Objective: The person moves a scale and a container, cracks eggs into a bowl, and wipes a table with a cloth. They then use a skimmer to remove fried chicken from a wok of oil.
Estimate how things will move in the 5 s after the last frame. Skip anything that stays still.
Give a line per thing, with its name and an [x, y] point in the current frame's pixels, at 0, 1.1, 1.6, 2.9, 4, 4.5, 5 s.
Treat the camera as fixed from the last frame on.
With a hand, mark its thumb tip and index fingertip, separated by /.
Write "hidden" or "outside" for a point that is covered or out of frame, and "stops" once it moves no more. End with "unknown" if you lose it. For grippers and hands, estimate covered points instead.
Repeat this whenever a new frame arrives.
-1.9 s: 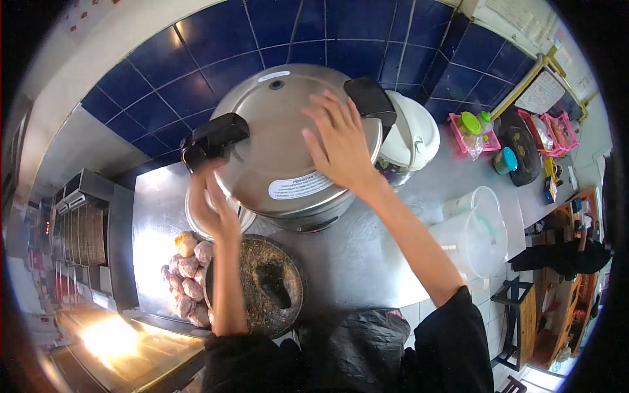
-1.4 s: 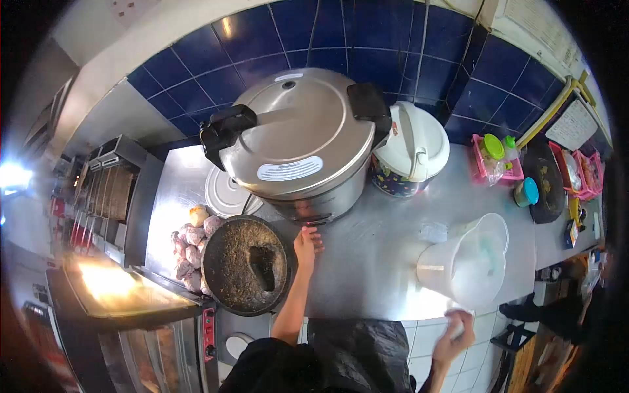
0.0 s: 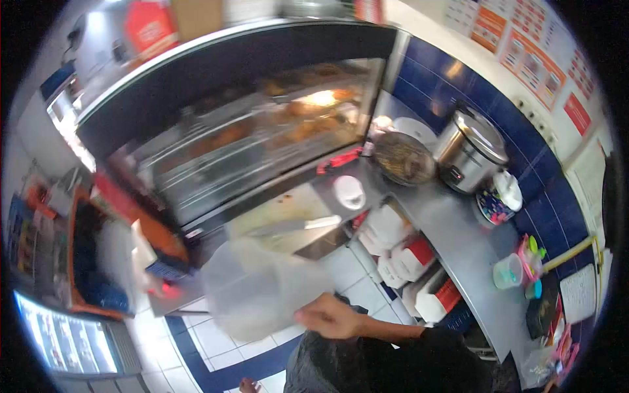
large clear plastic pitcher: [263, 290] [89, 306] [70, 228] [91, 180] hidden hidden hidden
smaller clear plastic pitcher: hidden [59, 196] [59, 196] [87, 226] hidden hidden hidden
left hand: [242, 375]/[244, 373] [90, 333]/[100, 337] [67, 241]/[68, 243] [96, 240]/[96, 247] [102, 247]/[103, 249] unknown
right hand: [298, 312]/[305, 318] [89, 316]/[97, 316] [68, 234]/[71, 231] [82, 171]/[83, 172] [112, 212]/[116, 214] unknown

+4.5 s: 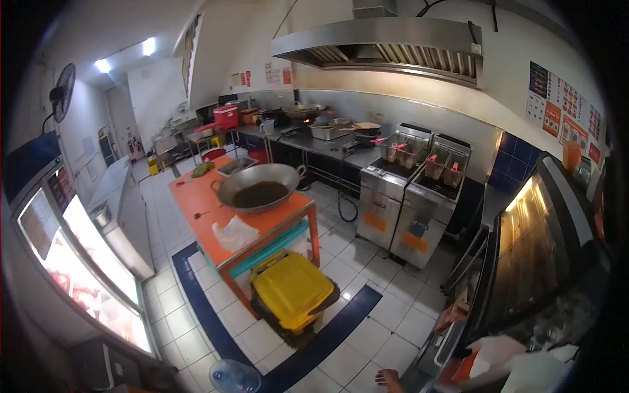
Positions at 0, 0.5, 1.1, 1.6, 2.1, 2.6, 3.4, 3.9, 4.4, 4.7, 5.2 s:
long-handled wire mesh skimmer: [339, 123] [339, 123] [339, 123] [339, 123] [339, 123] [339, 123] [339, 123] [339, 123] [336, 121] [332, 116] [324, 114]

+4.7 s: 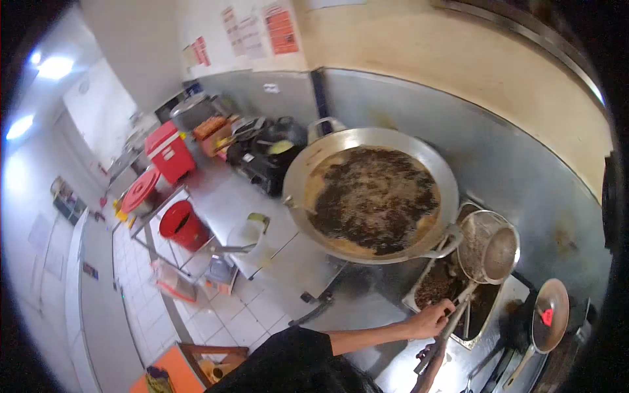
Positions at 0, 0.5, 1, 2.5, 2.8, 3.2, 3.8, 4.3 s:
long-handled wire mesh skimmer: [486, 253] [470, 259] [468, 285] [466, 267] [466, 267] hidden hidden hidden
left hand: [446, 315]/[451, 305] [426, 324]/[431, 315] [427, 317]/[429, 309] [308, 293]/[315, 303] [299, 297]/[307, 305] [226, 290]/[233, 292] [173, 281]/[176, 284] [164, 266]/[166, 269]
right hand: [444, 339]/[434, 338] [410, 379]/[407, 374] outside/[341, 392] [336, 356]/[340, 354] [302, 333]/[305, 335] [243, 308]/[246, 311] [201, 240]/[202, 242] [183, 207]/[185, 208]

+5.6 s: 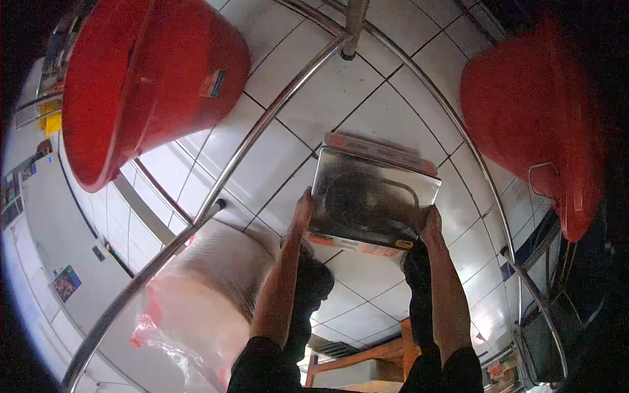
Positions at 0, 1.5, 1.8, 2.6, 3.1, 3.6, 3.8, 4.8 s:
digital kitchen scale: [371, 196] [455, 287] hidden hidden hidden hidden hidden hidden
left hand: [306, 186]/[315, 192] [274, 301]/[299, 274] unknown
right hand: [427, 203]/[420, 199] [545, 262]/[520, 252] [597, 252]/[586, 239] unknown

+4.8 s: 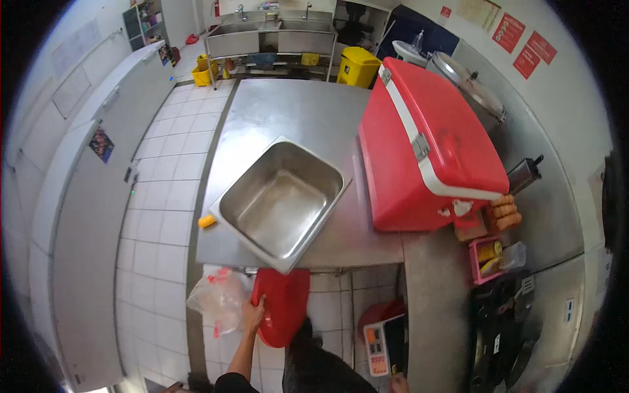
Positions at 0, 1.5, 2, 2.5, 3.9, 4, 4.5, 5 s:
empty stainless steel pan: [280, 202] [280, 202] [280, 202] [279, 197] [312, 121] stops
plastic measuring jug with whisk: hidden outside outside outside [329, 198] stops
red tray of eggs: [503, 212] [503, 212] [503, 212] [503, 212] [503, 212] [503, 212] [501, 199] [500, 203]
left hand: [265, 293]/[261, 295] [355, 336]/[349, 336] unknown
right hand: [389, 373]/[389, 375] outside unknown

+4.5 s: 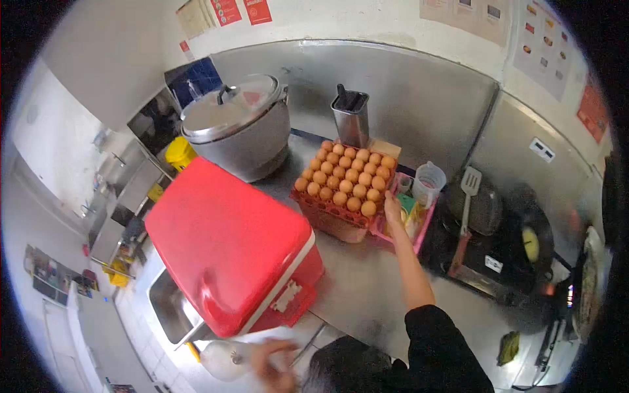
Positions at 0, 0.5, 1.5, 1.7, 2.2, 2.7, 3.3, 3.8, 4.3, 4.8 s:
red tray of eggs: [346, 181] [349, 183] [349, 197] [224, 304] outside [212, 392] [208, 384] stops
brown egg: hidden hidden hidden hidden outside outside [222, 388] [179, 392] [190, 375] [201, 377]
brown egg: hidden hidden hidden hidden outside outside [230, 382] [203, 388] [209, 368] [211, 367]
left hand: [285, 347]/[284, 345] [317, 153]/[302, 155] [270, 131]/[274, 138] [109, 253]/[133, 240] outside outside outside/[224, 389] [186, 392]/[173, 388] [198, 375]/[183, 370] [205, 374]/[193, 366]
right hand: [387, 188]/[385, 190] [384, 187]/[384, 192] [457, 239]/[455, 213] [360, 347]/[370, 300] outside [229, 376]/[232, 374] [243, 392]/[231, 388] [199, 388]/[198, 383] [209, 359]/[202, 359] [207, 358]/[212, 357]

